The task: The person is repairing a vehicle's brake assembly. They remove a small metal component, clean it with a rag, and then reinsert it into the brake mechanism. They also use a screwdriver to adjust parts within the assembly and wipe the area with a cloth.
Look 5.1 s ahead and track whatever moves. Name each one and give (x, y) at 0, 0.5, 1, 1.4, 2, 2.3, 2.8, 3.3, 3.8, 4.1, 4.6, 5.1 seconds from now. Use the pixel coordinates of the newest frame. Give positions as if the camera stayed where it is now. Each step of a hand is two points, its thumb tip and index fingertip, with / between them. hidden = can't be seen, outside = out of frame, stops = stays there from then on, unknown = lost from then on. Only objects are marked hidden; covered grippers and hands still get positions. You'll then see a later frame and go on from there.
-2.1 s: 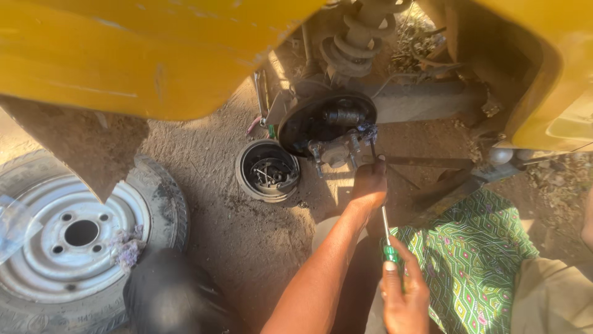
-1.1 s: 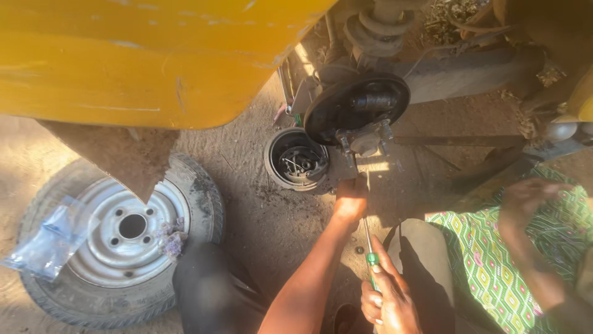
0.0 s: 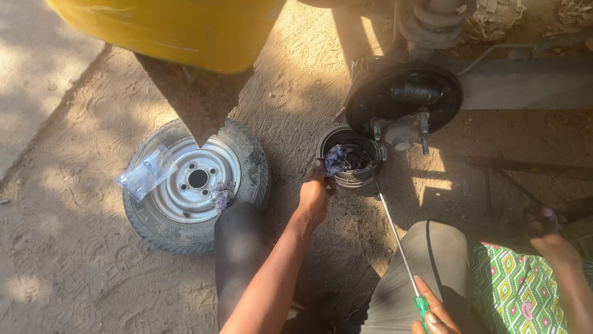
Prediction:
long green-handled screwdriver: hidden hidden (405, 243) (399, 238) (383, 235) (370, 228) (327, 215) (260, 172) (278, 162) (283, 169) (290, 157) (300, 190)
greasy blue-purple rag: (334, 161) (357, 127) (363, 135) (362, 125) (363, 128) (362, 127) (340, 142) (319, 150) (336, 141) (349, 148) (349, 140) hidden
left hand: (319, 159)/(333, 165) (355, 142)/(353, 131) (359, 143)/(365, 130) (358, 146)/(356, 134) (362, 146)/(366, 131) (363, 143)/(368, 127) (324, 164)/(328, 148) (179, 172)/(211, 155) (188, 152)/(206, 138) (187, 161)/(214, 149) (223, 150)/(247, 145) (209, 167)/(231, 165)

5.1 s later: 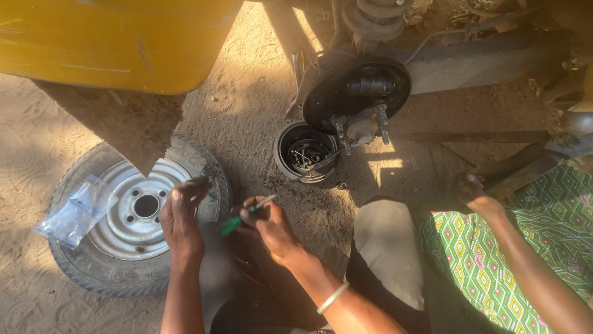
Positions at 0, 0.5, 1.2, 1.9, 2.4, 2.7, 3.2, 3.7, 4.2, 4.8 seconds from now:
long green-handled screwdriver: (280, 193) (367, 258) (377, 252) (377, 250) (411, 215) (401, 191) (415, 154) (422, 166) (429, 162) (433, 167)
greasy blue-purple rag: hidden hidden (366, 165) (356, 185) (417, 76) (379, 70) (387, 57) (385, 88) (385, 83) (384, 75)
left hand: (176, 192)/(199, 183) (340, 166)/(335, 164) (370, 203)/(375, 194) (361, 193)/(356, 181) (406, 88)/(415, 74) (367, 63)/(368, 49) (376, 86)/(380, 64) (372, 105)/(379, 86) (371, 89)/(370, 76) (382, 86)/(374, 73)
right hand: (247, 214)/(249, 205) (344, 286)/(336, 270) (349, 293)/(340, 273) (353, 287)/(341, 268) (421, 278)/(416, 251) (419, 250)/(417, 225) (425, 186)/(424, 165) (439, 205)/(438, 181) (449, 200)/(448, 177) (448, 205)/(449, 183)

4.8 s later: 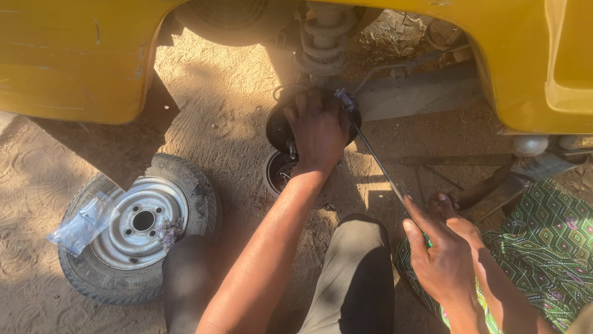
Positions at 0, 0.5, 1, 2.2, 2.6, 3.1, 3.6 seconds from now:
long green-handled screwdriver: (394, 186) (406, 185) (411, 179) (415, 182) (390, 183) (392, 214) (358, 226)
greasy blue-purple rag: (345, 100) (345, 99) (350, 99) (354, 101) (348, 99) (361, 126) (351, 145)
left hand: (343, 110)/(335, 98) (342, 124)/(335, 107) (342, 124)/(339, 107) (352, 124)/(346, 104) (350, 125)/(341, 102) (420, 190)/(418, 182) (389, 206)/(390, 203)
right hand: (407, 224)/(410, 201) (423, 231)/(430, 206) (432, 232)/(436, 206) (433, 229)/(439, 205) (409, 227)/(408, 198) (396, 248)/(397, 227) (369, 255)/(365, 235)

